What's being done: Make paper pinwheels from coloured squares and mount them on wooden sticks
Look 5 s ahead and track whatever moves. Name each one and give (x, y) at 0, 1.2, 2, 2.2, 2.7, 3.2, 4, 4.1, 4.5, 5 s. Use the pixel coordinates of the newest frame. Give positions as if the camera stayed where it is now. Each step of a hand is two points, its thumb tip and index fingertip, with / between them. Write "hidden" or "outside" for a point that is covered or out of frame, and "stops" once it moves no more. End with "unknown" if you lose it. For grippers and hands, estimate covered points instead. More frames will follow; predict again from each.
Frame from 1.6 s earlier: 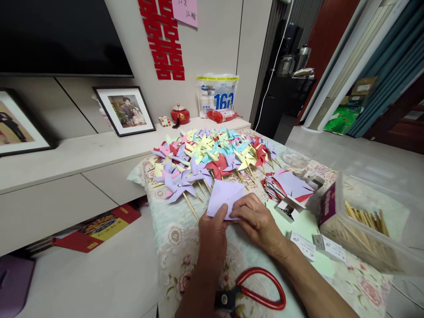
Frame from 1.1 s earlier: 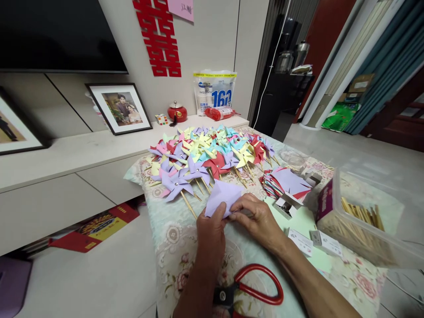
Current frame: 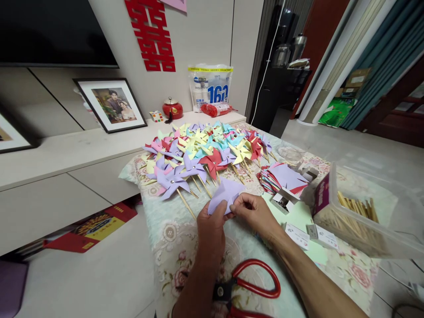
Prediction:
purple paper pinwheel: (226, 197) (234, 213) (238, 204) (237, 205) (236, 205) (235, 206) (220, 200) (220, 200) (220, 199) (224, 201)
left hand: (229, 200)/(226, 196) (236, 210)/(231, 204) (239, 203)/(238, 202) (240, 205)/(238, 199) (237, 204)/(235, 198) (238, 206)/(234, 198) (222, 200)/(219, 196) (222, 200)/(220, 196) (225, 201)/(222, 197) (230, 203)/(227, 198)
right hand: (231, 206)/(235, 211) (239, 208)/(238, 181) (241, 203)/(245, 177) (240, 204)/(243, 178) (238, 201)/(241, 180) (236, 205)/(240, 180) (235, 206)/(229, 208) (235, 208)/(227, 208) (233, 211)/(228, 213) (232, 209)/(234, 214)

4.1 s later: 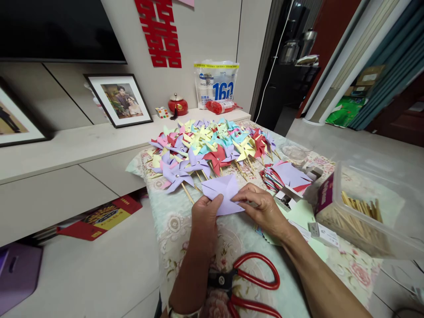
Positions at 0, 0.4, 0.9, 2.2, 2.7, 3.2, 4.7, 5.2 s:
purple paper pinwheel: (223, 194) (223, 193) (228, 196) (228, 197) (230, 199) (230, 199) (242, 206) (244, 195)
left hand: (226, 195)/(223, 191) (228, 196)/(226, 192) (233, 198)/(230, 193) (234, 200)/(232, 196) (236, 201)/(233, 196) (235, 202)/(234, 198) (240, 196)/(238, 201) (248, 197)/(243, 192)
right hand: (238, 202)/(230, 202) (236, 205)/(231, 207) (234, 204)/(237, 208) (236, 204)/(238, 208) (236, 204)/(240, 208) (237, 200)/(242, 206) (243, 207)/(237, 182) (246, 196)/(244, 177)

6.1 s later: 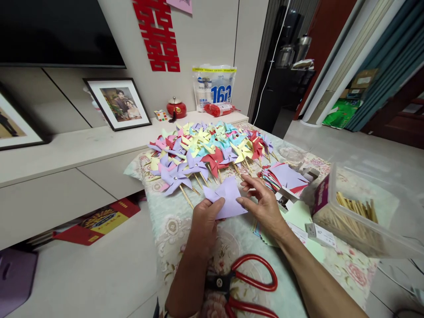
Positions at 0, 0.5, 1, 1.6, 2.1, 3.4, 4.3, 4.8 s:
purple paper pinwheel: (225, 198) (221, 197) (226, 200) (227, 201) (228, 202) (231, 215) (238, 209) (240, 199)
left hand: (226, 198)/(226, 197) (224, 199)/(224, 202) (231, 202)/(230, 199) (233, 204)/(232, 201) (234, 204)/(233, 201) unknown
right hand: (238, 198)/(239, 178) (235, 205)/(231, 207) (234, 206)/(237, 210) (234, 207)/(239, 212) (234, 207)/(239, 211) (237, 216)/(229, 186) (240, 211)/(235, 180) (242, 200)/(242, 175)

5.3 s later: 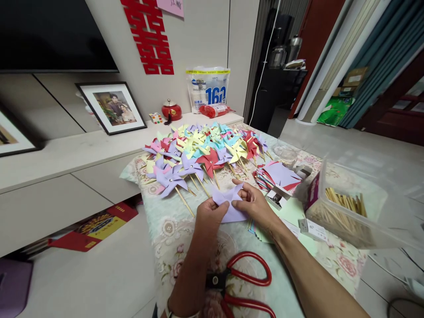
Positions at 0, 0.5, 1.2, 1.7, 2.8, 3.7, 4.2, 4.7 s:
purple paper pinwheel: (230, 202) (224, 202) (218, 198) (221, 201) stops
left hand: (231, 202)/(230, 198) (227, 200)/(226, 196) (223, 199)/(222, 195) (227, 203)/(226, 199) (228, 204)/(227, 202) (228, 205)/(228, 202) (228, 204)/(228, 201) (226, 203)/(225, 199)
right hand: (232, 203)/(231, 180) (231, 201)/(231, 185) (228, 207)/(227, 209) (231, 208)/(233, 211) (234, 207)/(234, 211) (236, 208)/(235, 211) (232, 206)/(233, 209) (277, 194)/(275, 199)

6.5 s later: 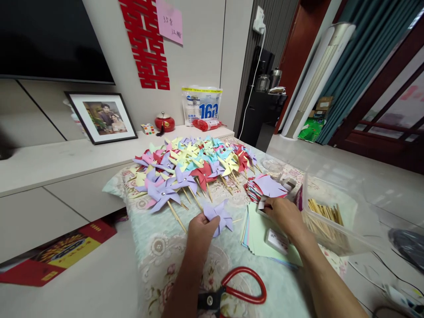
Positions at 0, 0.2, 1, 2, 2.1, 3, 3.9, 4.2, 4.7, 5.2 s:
small metal pin: hidden hidden hidden hidden hidden (263, 202) (224, 214) (221, 217) (221, 216) (226, 214)
right hand: (269, 208)/(266, 212) (270, 209)/(267, 211) (269, 208)/(267, 212) (271, 207)/(269, 210) (271, 206)/(270, 209) (263, 202)/(269, 202) (226, 213)/(222, 196) (224, 215)/(218, 199) (222, 214)/(223, 218) (227, 212)/(230, 218)

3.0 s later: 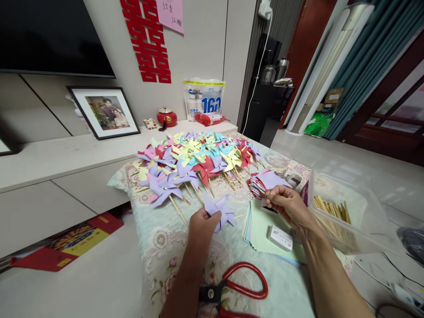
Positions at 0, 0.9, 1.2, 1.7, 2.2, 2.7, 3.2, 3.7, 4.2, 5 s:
small metal pin: (266, 198) (225, 209) (222, 212) (222, 211) (227, 209) stops
right hand: (266, 197)/(272, 198) (227, 208)/(224, 191) (226, 210)/(219, 194) (224, 209)/(224, 213) (228, 207)/(231, 213) (226, 208)/(227, 213) (227, 209)/(230, 213) (228, 209)/(229, 213) (225, 208)/(232, 184) (224, 208)/(229, 187)

